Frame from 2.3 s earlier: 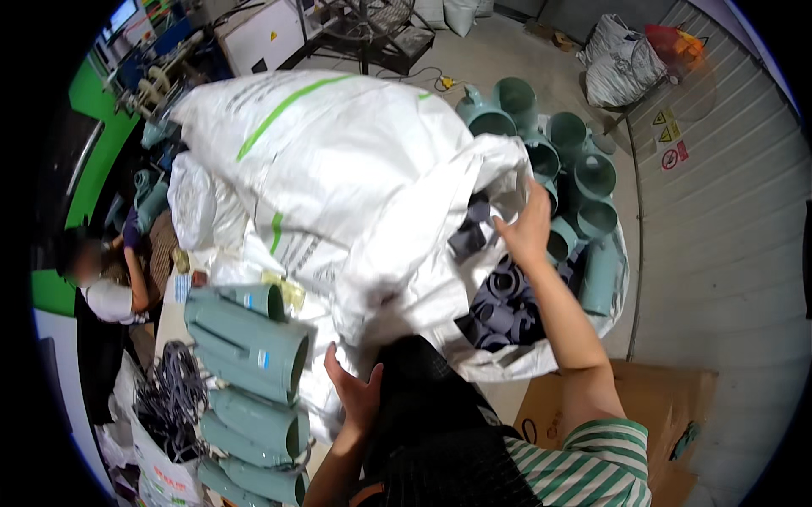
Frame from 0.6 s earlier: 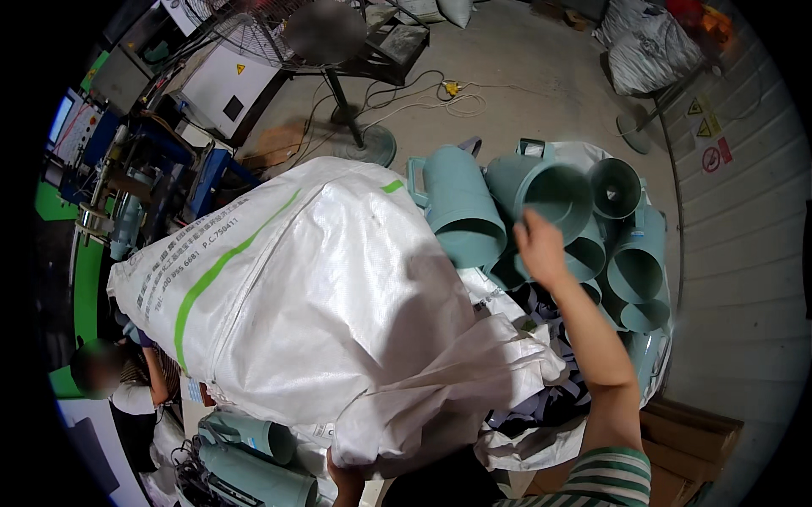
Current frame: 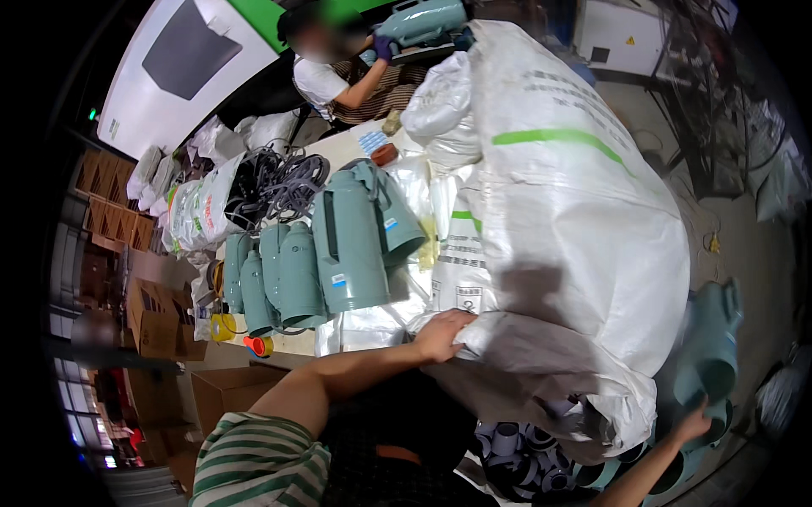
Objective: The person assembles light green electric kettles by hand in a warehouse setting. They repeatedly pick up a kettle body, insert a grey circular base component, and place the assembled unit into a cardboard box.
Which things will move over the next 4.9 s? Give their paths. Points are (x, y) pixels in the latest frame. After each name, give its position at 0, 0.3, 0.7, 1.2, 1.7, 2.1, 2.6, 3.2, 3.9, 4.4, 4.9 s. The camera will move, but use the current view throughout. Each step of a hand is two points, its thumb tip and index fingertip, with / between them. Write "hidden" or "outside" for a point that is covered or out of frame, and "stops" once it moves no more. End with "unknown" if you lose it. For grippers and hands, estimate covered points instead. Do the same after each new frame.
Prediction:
large white woven sack with green stripe: (571, 241) (567, 246) (588, 264) stops
light green kettle body: (691, 349) (750, 378) (394, 220) (391, 250) stops
light green kettle body: (714, 336) (794, 345) (490, 183) (452, 233) stops
light green kettle body: (673, 408) (673, 408) (673, 408) (673, 408) (673, 408) (668, 402) (637, 464) (497, 246) (407, 238) (391, 231) (391, 231)
light green kettle body: (673, 458) (673, 458) (673, 458) (673, 458) (673, 458) (669, 459) (645, 497) (616, 333) (488, 251) (553, 280) (463, 351)
left hand: (463, 344)/(475, 315) (427, 364)/(440, 331) (335, 344)/(334, 314) (334, 336)/(331, 306) (357, 358)/(358, 354) (366, 375)/(363, 372) (380, 380)/(376, 375) (341, 362)/(343, 363) (385, 413)/(385, 403) (407, 403)/(410, 398) (247, 411)/(236, 410)
right hand: (707, 395)/(704, 400) (713, 454)/(716, 450) (465, 280)/(468, 261) (464, 365)/(483, 352) (653, 430)/(680, 449) (655, 437)/(654, 437) outside (518, 376)/(538, 371) (482, 341)/(502, 329) (545, 312)/(562, 297) (532, 448)/(545, 421)

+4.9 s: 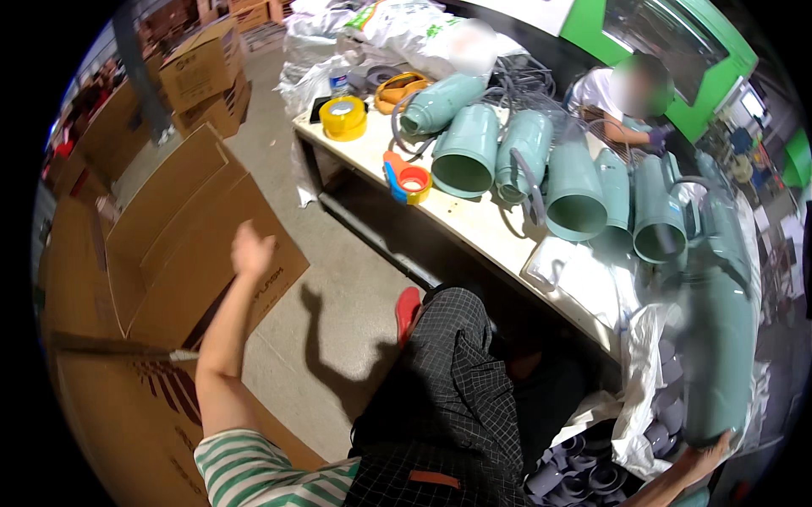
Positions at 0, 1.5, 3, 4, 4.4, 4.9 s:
light green kettle body: (717, 349) (592, 403) (607, 357) (650, 353) (638, 354) (622, 362)
grey circular base: hidden hidden (561, 474) (651, 323) (643, 323) (640, 322)
left hand: (269, 238)/(250, 221) (571, 360)/(569, 348) (626, 260)/(606, 269) (654, 329)/(649, 275) (626, 342)/(627, 273) (617, 365)/(639, 322)
right hand: (728, 436)/(727, 423) (650, 357)/(663, 346) (553, 475)/(564, 473) (661, 358)/(663, 325) (657, 367)/(661, 332) (648, 358)/(640, 336)

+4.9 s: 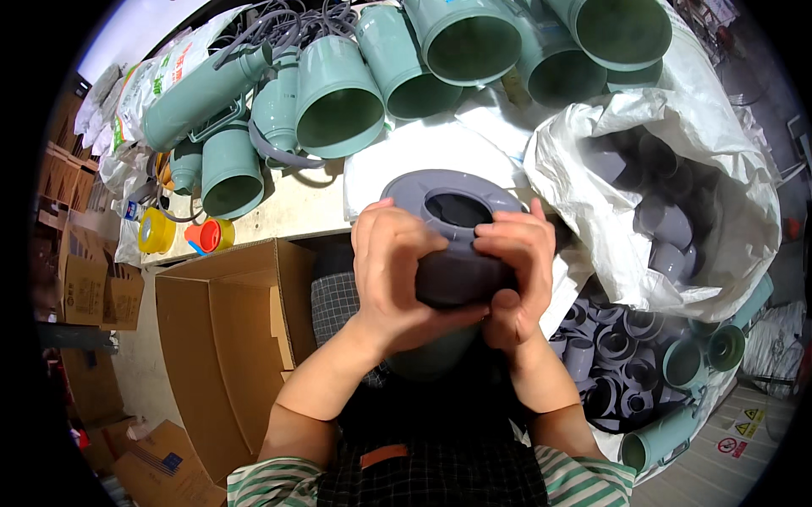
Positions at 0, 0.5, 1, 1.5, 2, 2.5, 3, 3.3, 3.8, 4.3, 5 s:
light green kettle body: (615, 25) (615, 25) (615, 25) (615, 25) (615, 25) (615, 25) outside outside (493, 345) (444, 335) (375, 304)
light green kettle body: (434, 340) (499, 349) (485, 302) (468, 324) (477, 302) (232, 327) hidden hidden hidden hidden hidden
grey circular base: (454, 228) (584, 330) (568, 283) (558, 291) (547, 269) (322, 399) hidden hidden hidden hidden hidden
grey cup-shaped cap: hidden hidden hidden hidden hidden hidden hidden hidden (654, 177) (615, 166) (511, 391)
clear plastic bag: hidden hidden (461, 174) (459, 179) (500, 234) (230, 313) hidden hidden hidden hidden hidden
left hand: (477, 300)/(442, 241) (464, 357)/(453, 362) (448, 149)/(444, 155) (479, 210)/(479, 227) (432, 324)/(422, 320) (360, 428)/(362, 417) (303, 426)/(294, 416) (304, 424)/(291, 414) (273, 376)/(254, 358) (335, 332)/(342, 323) (244, 245)/(282, 214)
right hand: (488, 301)/(481, 241) (634, 282)/(611, 296) (580, 207)/(561, 215) (510, 199)/(499, 205) (537, 295)/(539, 292) (334, 399)/(316, 375) outside/(613, 6) (617, 31)/(612, 25) (412, 314)/(450, 258) (599, 181)/(628, 159) (504, 351)/(504, 334)

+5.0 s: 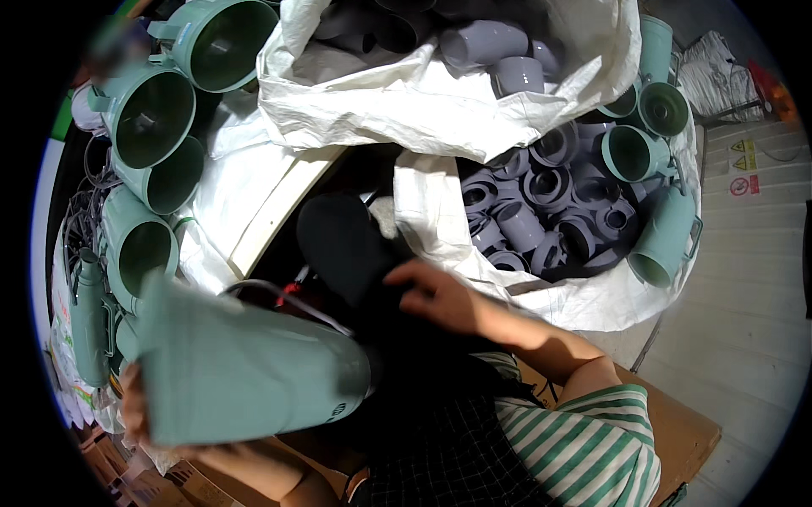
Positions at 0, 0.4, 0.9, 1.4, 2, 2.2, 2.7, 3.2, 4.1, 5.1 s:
light green kettle body: (247, 370) (256, 331) (257, 333) (239, 383) (259, 372) (258, 374) (326, 337) (322, 315) (356, 315) (327, 480)
grey circular base: hidden (513, 227) (467, 172) (177, 312) (201, 295) (199, 286) (388, 253) (377, 220) (405, 212) (354, 501)
clear plastic bag: hidden hidden hidden hidden hidden hidden hidden (253, 188) (257, 166) (321, 479)
left hand: (151, 413)/(150, 375) (171, 303)/(179, 335) (175, 315)/(178, 232) (159, 402)/(149, 292) (242, 334)/(177, 322) (196, 302)/(185, 303) (279, 355)/(294, 368) (233, 187)/(235, 192) (227, 266)/(232, 269) (380, 500)/(376, 494)
right hand: (403, 302)/(393, 285) (482, 243)/(479, 233) (461, 185)/(486, 162) (206, 298)/(206, 198) (253, 333)/(221, 260) (233, 315)/(205, 280) (423, 136)/(410, 182) (343, 121)/(335, 148) (397, 105)/(379, 102) (349, 428)/(335, 425)

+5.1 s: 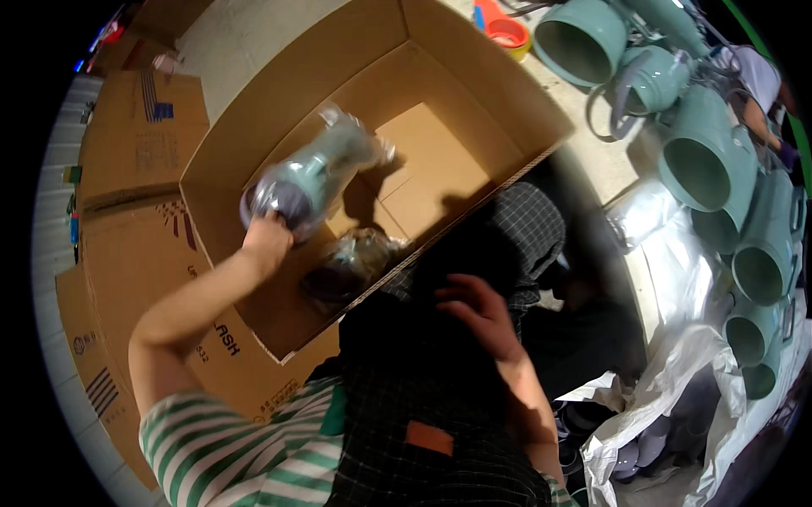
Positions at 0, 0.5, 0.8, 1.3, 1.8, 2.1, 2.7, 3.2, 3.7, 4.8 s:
light green kettle body: (315, 175) (339, 235) hidden hidden hidden hidden hidden hidden hidden hidden
light green kettle body: (765, 234) (765, 234) (787, 262) (641, 423) (569, 294) (598, 243) (600, 232) (601, 302) (614, 322) (613, 385)
grey circular base: (277, 207) (309, 261) hidden hidden hidden hidden hidden hidden hidden hidden
grey cup-shaped cap: hidden hidden hidden hidden hidden (673, 402) (594, 390) hidden hidden hidden
clear plastic bag: (317, 167) (339, 235) hidden hidden hidden hidden hidden hidden hidden hidden
left hand: (278, 247)/(285, 239) (314, 235)/(319, 215) (423, 166)/(435, 145) (693, 414)/(728, 347) (578, 210)/(575, 197) (563, 163)/(562, 159) (667, 88)/(660, 69) (724, 248)/(695, 249) (715, 292)/(717, 271) (681, 388)/(713, 298)
right hand: (452, 305)/(449, 276) (753, 278)/(750, 285) (761, 326)/(762, 321) (716, 381)/(725, 382) (696, 364)/(706, 359) (678, 426)/(682, 407) (604, 398)/(610, 377) (485, 407)/(486, 407) (530, 462)/(555, 453) (679, 439)/(698, 375)

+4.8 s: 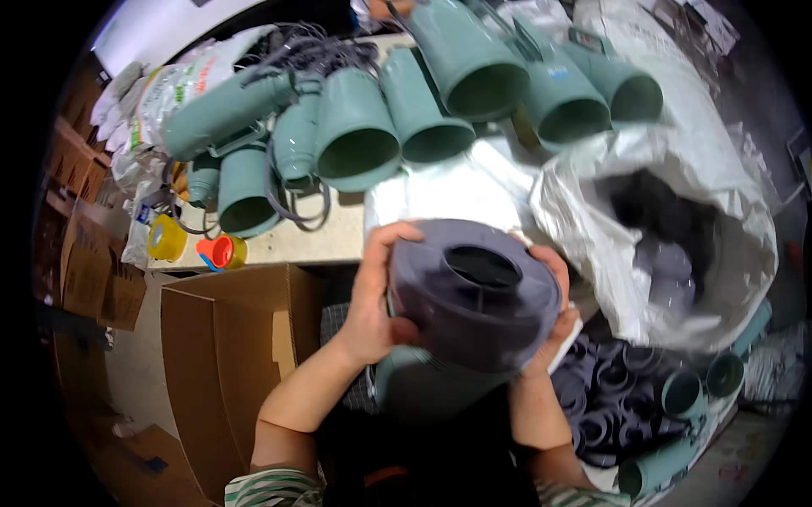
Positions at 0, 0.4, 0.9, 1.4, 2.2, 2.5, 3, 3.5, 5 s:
light green kettle body: (438, 374) (429, 364) (438, 338) (460, 339) (458, 355) (454, 367) (486, 326) (224, 354) hidden
light green kettle body: (467, 57) (467, 57) (467, 57) (467, 57) (467, 57) (467, 57) (467, 57) (467, 57) (516, 287)
grey circular base: (475, 289) (456, 269) (466, 249) (498, 267) (549, 343) (547, 349) (548, 286) (311, 414) hidden
clear plastic bag: hidden hidden hidden hidden (475, 197) (472, 209) (511, 242) (227, 353) hidden
left hand: (420, 342)/(413, 229) (445, 321)/(427, 249) (439, 213)/(432, 234) (430, 226)/(440, 229) (483, 221)/(484, 237) (473, 239)/(476, 256) (411, 348)/(410, 349) (359, 431)/(350, 421) (494, 253)/(449, 166)
right hand: (571, 318)/(538, 245) (453, 327)/(504, 260) (455, 282)/(492, 240) (546, 303)/(556, 290) (493, 254)/(499, 241) (517, 256)/(520, 259) (535, 341)/(549, 324) (328, 376)/(319, 369) (514, 179)/(527, 191)

